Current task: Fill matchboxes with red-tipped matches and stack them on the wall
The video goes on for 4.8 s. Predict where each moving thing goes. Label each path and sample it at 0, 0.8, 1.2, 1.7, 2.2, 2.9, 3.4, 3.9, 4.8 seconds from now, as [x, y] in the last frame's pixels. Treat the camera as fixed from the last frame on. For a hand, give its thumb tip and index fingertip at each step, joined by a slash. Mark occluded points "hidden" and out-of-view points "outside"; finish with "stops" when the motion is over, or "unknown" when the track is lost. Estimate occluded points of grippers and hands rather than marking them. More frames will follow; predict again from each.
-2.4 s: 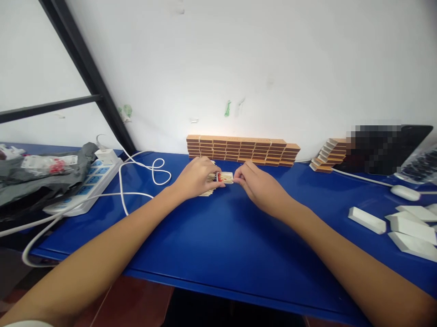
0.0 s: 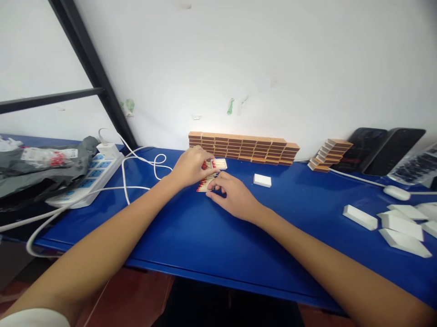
white matchbox tray: [219, 164] [223, 169] [224, 171] [225, 170] [226, 173] [229, 174] [226, 171] [229, 173] [225, 165]
pinch of red-tipped matches: hidden [211, 197] [211, 199] [210, 198] [226, 176] [230, 173] hidden hidden hidden
pinch of red-tipped matches: hidden hidden hidden hidden [212, 198] [212, 198] [210, 202] [231, 171] hidden
left hand: [219, 169]/[214, 161] [222, 176]/[219, 166] [222, 176]/[219, 166] [223, 177]/[220, 167] [224, 180]/[221, 170] [229, 183]/[226, 172] [224, 177]/[220, 169] [230, 182]/[226, 171] [224, 171]/[220, 162]
right hand: [211, 192]/[210, 193] [222, 195]/[222, 198] [220, 199]/[222, 202] [220, 200]/[218, 201] [233, 177]/[233, 179] [238, 174]/[237, 177] [220, 198]/[220, 203] [239, 173]/[238, 175] [219, 189]/[219, 192]

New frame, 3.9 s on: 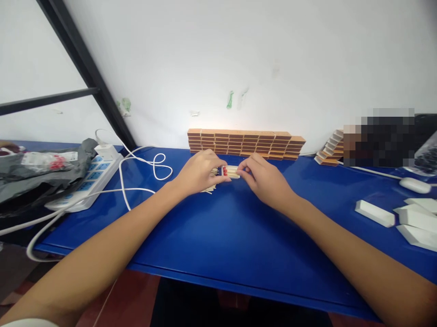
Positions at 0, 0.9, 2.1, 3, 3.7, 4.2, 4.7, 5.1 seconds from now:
white matchbox tray: [230, 172] [226, 163] [226, 167] [230, 176] [229, 184] stops
pinch of red-tipped matches: hidden [209, 190] [228, 174] [232, 175] hidden hidden hidden hidden
left hand: [231, 181]/[227, 170] [225, 169]/[220, 160] [225, 176]/[220, 164] [236, 187]/[228, 178] [234, 195]/[229, 184] [232, 195]/[231, 178] [234, 193]/[237, 182] [234, 192]/[233, 181]
right hand: [241, 171]/[240, 173] [220, 189]/[220, 191] [235, 173]/[235, 175] [236, 175]/[235, 177] [234, 183]/[225, 188] [252, 166]/[244, 164] [274, 162]/[275, 163] [358, 128]/[372, 130]

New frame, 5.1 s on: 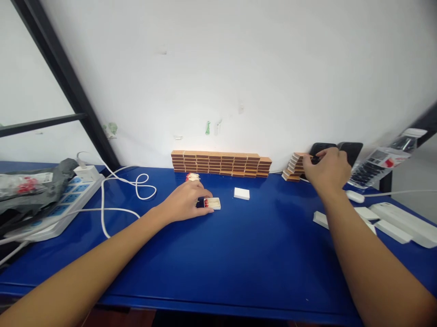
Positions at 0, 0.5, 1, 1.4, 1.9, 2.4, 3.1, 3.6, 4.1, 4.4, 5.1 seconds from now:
white matchbox tray: [212, 203] [215, 204] [214, 203] [211, 196] [211, 195] [210, 193] hidden hidden hidden hidden hidden
white matchbox tray: [242, 193] [242, 193] [242, 193] [242, 193] [242, 193] [242, 193] [242, 193] [242, 193] [242, 193] [231, 195] [199, 175]
orange matchbox sleeve: [302, 155] [305, 156] [234, 190] [226, 206] [226, 195] [219, 192] [266, 156] stops
left hand: [213, 210]/[213, 200] [212, 210]/[215, 200] [214, 210]/[211, 201] [210, 203]/[208, 195] [212, 202]/[210, 195] [215, 203]/[214, 192] [214, 197]/[212, 179] [209, 194]/[211, 182] [209, 193]/[209, 184] [205, 191]/[203, 182] [202, 183]/[199, 170]
right hand: [307, 153]/[318, 155] [298, 157]/[315, 153] [230, 194]/[235, 186] [230, 214]/[227, 203] [227, 202]/[231, 194] [222, 200]/[224, 189] [264, 160]/[269, 154] [268, 161]/[271, 155] [261, 184]/[263, 180] [233, 202]/[236, 195] [207, 191]/[209, 196]

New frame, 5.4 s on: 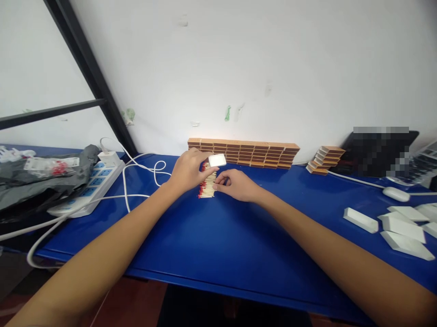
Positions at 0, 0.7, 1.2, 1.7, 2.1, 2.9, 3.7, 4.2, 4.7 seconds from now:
white matchbox tray: [217, 161] [224, 174] [228, 178] [232, 183] [235, 183] [223, 167] [226, 171] [229, 175] [234, 180]
pinch of red-tipped matches: [210, 184] [240, 185] [240, 174] [233, 182] [233, 183] [229, 180] [216, 195] [227, 184] [232, 181]
left hand: [217, 168]/[214, 157] [222, 181]/[219, 172] [225, 187]/[223, 178] [230, 191]/[230, 179] [232, 192]/[231, 180] [221, 174]/[219, 165] [222, 177]/[223, 166] [223, 180]/[226, 168] [230, 188]/[233, 177]
right hand: [213, 187]/[216, 188] [243, 186]/[246, 188] [247, 176]/[246, 179] [240, 184]/[238, 186] [241, 184]/[238, 187] [239, 183]/[235, 185] [222, 196]/[224, 199] [234, 184]/[236, 187] [237, 182]/[236, 182]

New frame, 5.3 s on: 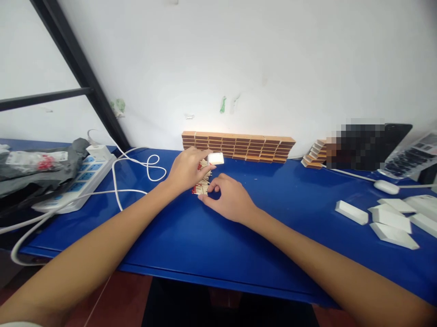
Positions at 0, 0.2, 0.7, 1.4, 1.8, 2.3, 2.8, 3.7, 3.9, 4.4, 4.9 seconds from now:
white matchbox tray: [216, 159] [217, 158] [217, 163] [227, 175] [221, 164] [221, 163] [227, 174] [219, 161] [220, 162] [220, 167] [220, 168]
pinch of red-tipped matches: hidden [200, 191] [216, 188] [228, 176] hidden hidden hidden hidden hidden hidden hidden
pinch of red-tipped matches: hidden hidden [199, 198] [199, 198] [199, 198] [200, 200] [226, 174] hidden hidden hidden hidden
pinch of red-tipped matches: hidden hidden hidden hidden hidden hidden hidden hidden [203, 197] [219, 183] [210, 197]
left hand: [214, 165]/[214, 153] [214, 166]/[214, 153] [214, 170]/[214, 158] [229, 186]/[229, 173] [218, 171]/[219, 158] [218, 171]/[218, 158] [228, 183]/[230, 171] [218, 167]/[218, 157] [219, 169]/[218, 159] [220, 174]/[219, 163] [219, 175]/[219, 163]
right hand: [203, 195]/[211, 195] [206, 194]/[210, 197] [224, 188]/[225, 190] [233, 177]/[234, 178] [214, 193]/[215, 192] [208, 201]/[210, 203] [234, 172]/[233, 174] [206, 196]/[209, 196] [211, 197]/[214, 201] [223, 185]/[226, 189] [218, 196]/[219, 201]

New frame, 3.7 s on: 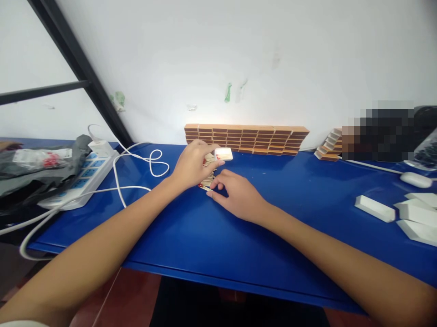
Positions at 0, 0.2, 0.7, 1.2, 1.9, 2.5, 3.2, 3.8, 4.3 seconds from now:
white matchbox tray: [224, 154] [225, 155] [225, 161] [226, 162] [233, 170] [224, 152] [222, 156] [232, 165] [220, 149]
pinch of red-tipped matches: hidden [207, 192] [224, 178] [215, 192] [234, 170] hidden hidden hidden hidden
red-tipped match: hidden hidden [212, 195] [212, 195] [212, 195] [206, 195] [215, 185] [232, 163] hidden
left hand: [223, 161]/[223, 151] [225, 163]/[223, 152] [225, 169]/[224, 157] [224, 169]/[224, 157] [236, 178]/[236, 168] [223, 159]/[222, 145] [222, 163]/[222, 151] [233, 172]/[236, 160] [221, 155]/[219, 144]
right hand: [211, 191]/[214, 192] [216, 192]/[219, 197] [229, 180]/[232, 185] [223, 191]/[225, 196] [240, 167]/[240, 168] [214, 192]/[215, 197] [222, 181]/[222, 185] [239, 163]/[238, 166] [213, 188]/[210, 188]

